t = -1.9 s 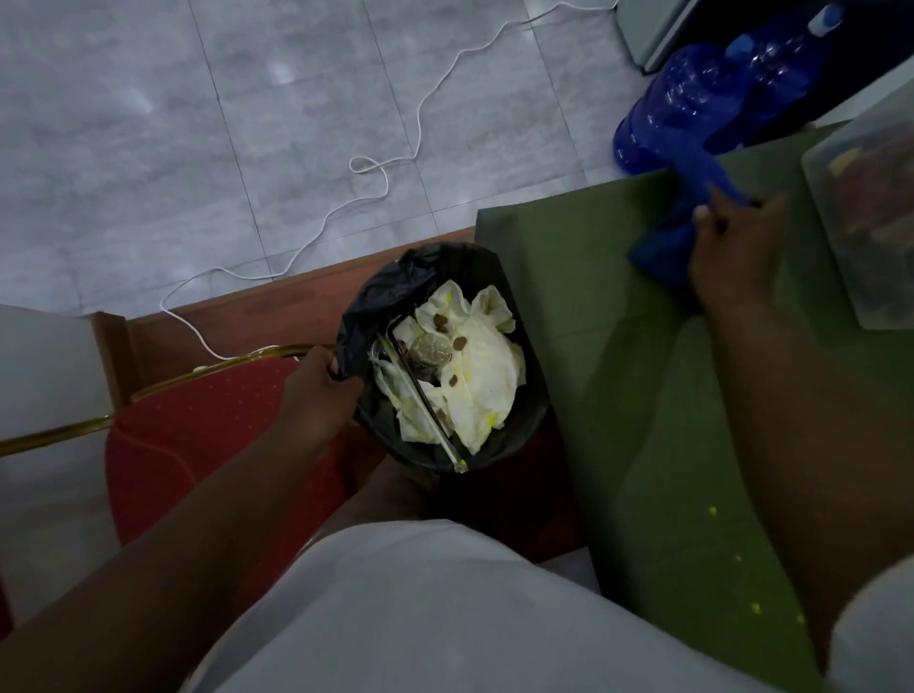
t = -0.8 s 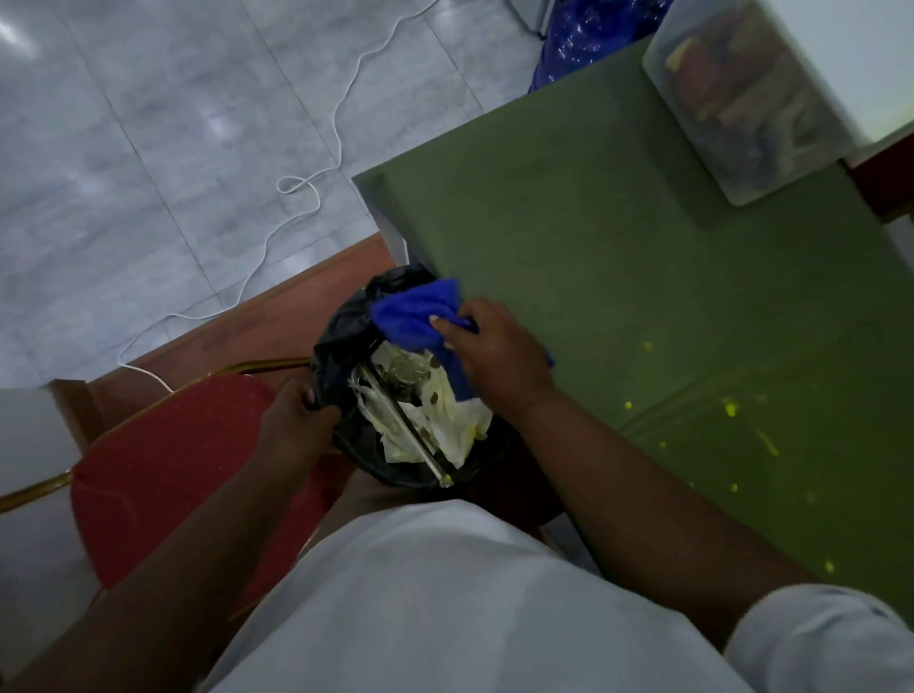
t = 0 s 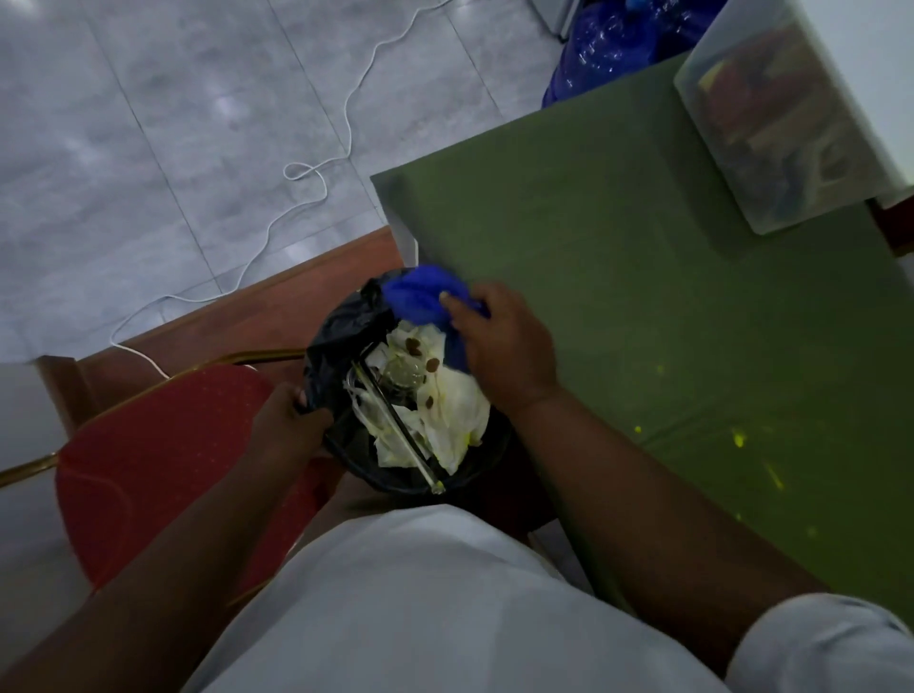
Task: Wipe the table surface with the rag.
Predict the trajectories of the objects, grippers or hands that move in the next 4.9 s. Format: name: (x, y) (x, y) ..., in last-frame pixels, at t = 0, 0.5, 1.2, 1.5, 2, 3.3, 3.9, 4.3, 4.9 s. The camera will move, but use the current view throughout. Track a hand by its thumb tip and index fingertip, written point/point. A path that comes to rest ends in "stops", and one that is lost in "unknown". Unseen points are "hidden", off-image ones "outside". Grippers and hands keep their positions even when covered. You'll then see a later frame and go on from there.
blue rag: (436, 307) (536, 162) (611, 255) (429, 328) (576, 266) hidden hidden hidden hidden
black-lined trash bin: (408, 383) (370, 328) (382, 371) (390, 387) (374, 378) (310, 281) (330, 291) stops
left hand: (323, 416)/(310, 412) (293, 375)/(292, 368) (299, 416)/(289, 407) (308, 429)/(297, 421) (288, 423)/(280, 413) (257, 305)/(252, 301) (283, 275)/(289, 294) (286, 282)/(291, 296) (286, 287)/(296, 298)
right hand: (442, 317)/(469, 322) (530, 172)/(534, 170) (613, 279)/(617, 260) (436, 344)/(448, 334) (578, 284)/(592, 245) (365, 260)/(383, 261) (374, 276)/(383, 280) (369, 280)/(381, 283) (367, 285)/(376, 283)

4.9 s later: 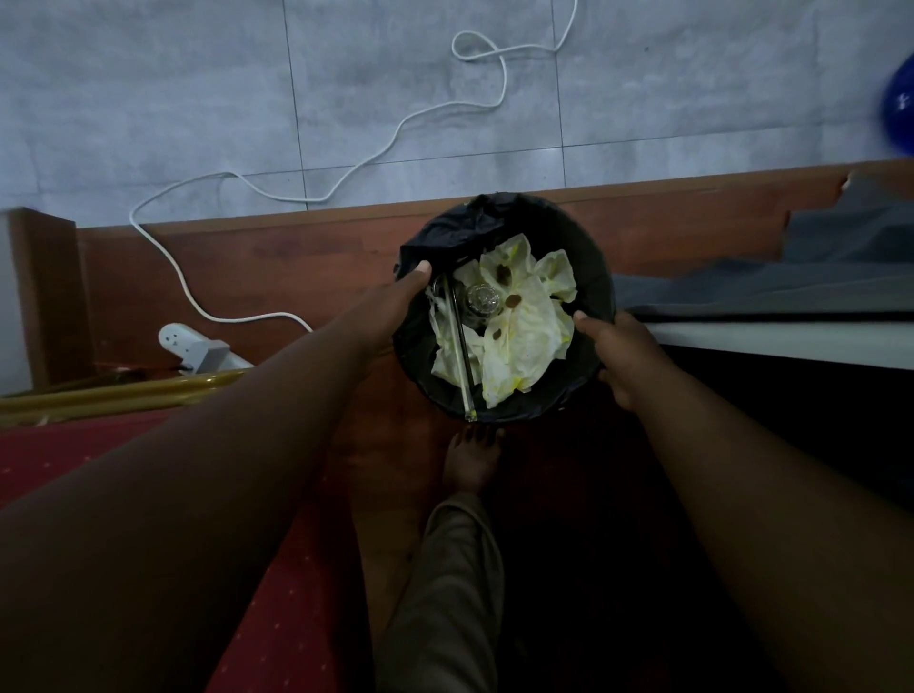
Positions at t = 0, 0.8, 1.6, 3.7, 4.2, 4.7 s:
black-lined trash bin: (504, 307) (534, 354) stops
right hand: (574, 311)/(580, 304) outside unknown

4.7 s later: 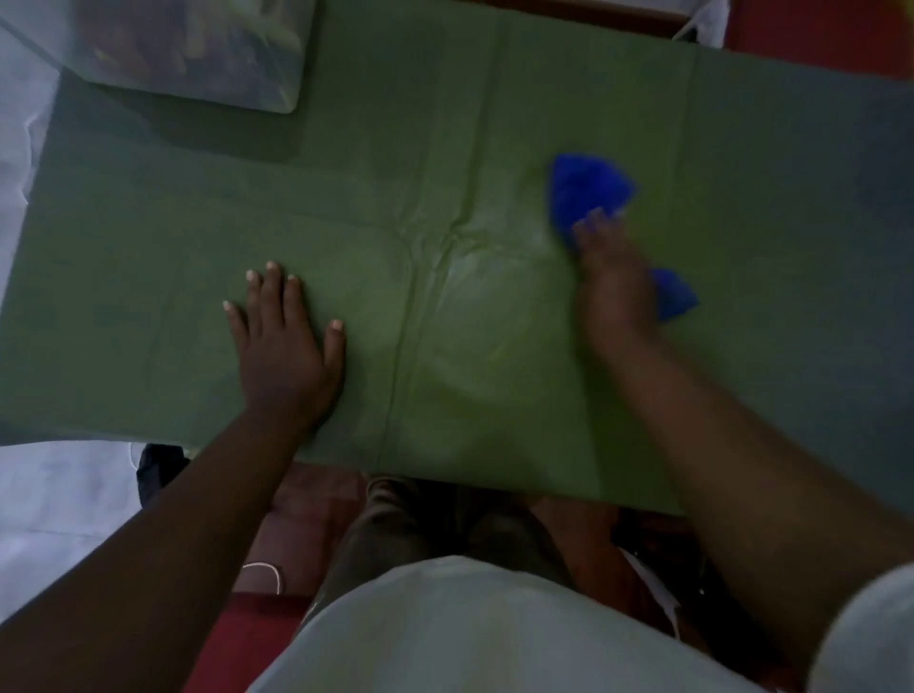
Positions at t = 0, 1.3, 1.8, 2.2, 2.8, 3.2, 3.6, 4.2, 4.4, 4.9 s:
blue rag: (603, 221) (698, 281) (794, 311) (509, 344) (417, 305) (524, 128) (443, 82) (562, 131) (738, 47) (801, 93)
left hand: (331, 321)/(288, 283) (519, 356)/(490, 293) (517, 361)/(489, 297) (431, 303)/(409, 261) (407, 308)/(353, 261) (411, 297)/(359, 254) (415, 303)/(368, 256) (496, 268)/(459, 220) (494, 275)/(459, 223) (498, 277)/(460, 224)
right hand: (578, 253)/(577, 221) (694, 339)/(683, 294) (788, 373)/(783, 322) (530, 377)/(506, 355) (430, 338)/(414, 324) (505, 179)/(499, 145) (450, 122)/(439, 92) (590, 156)/(578, 130) (711, 80)/(708, 67) (780, 153)/(763, 128)

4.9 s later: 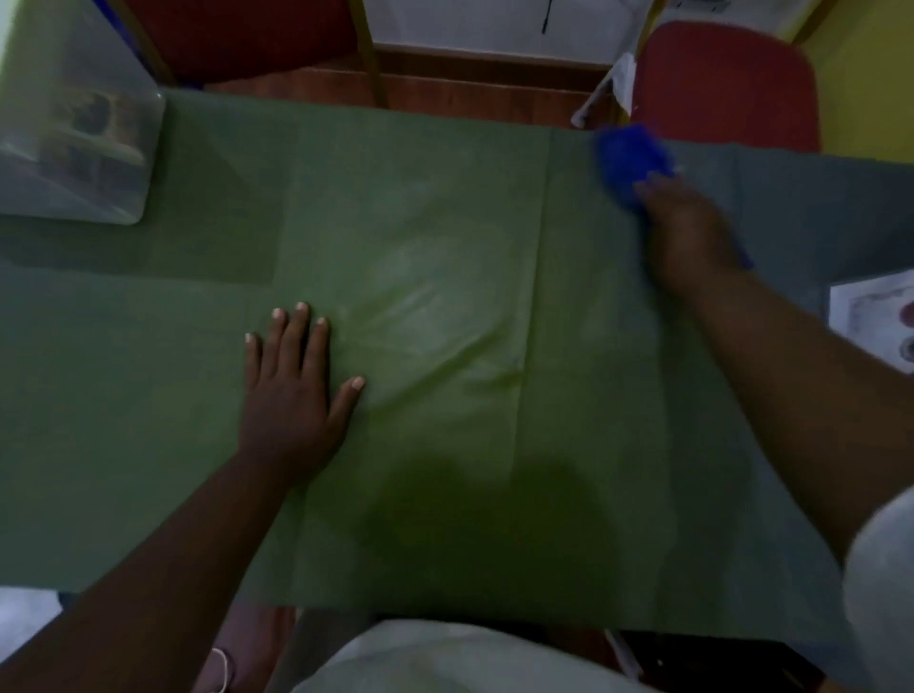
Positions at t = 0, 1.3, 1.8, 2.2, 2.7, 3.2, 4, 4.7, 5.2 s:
blue rag: (644, 177) (759, 474) (462, 411) (575, 392) (717, 368) (623, 429) (656, 483) (879, 679) outside
left hand: (355, 378)/(317, 323) (416, 462)/(403, 401) (336, 472)/(321, 408) (319, 481)/(309, 419) (381, 445)/(358, 404) (459, 431)/(427, 393) (617, 448)/(592, 439) (839, 633)/(893, 580) outside
right hand: (640, 231)/(615, 210) (754, 551)/(747, 497) (485, 455)/(466, 421) unknown

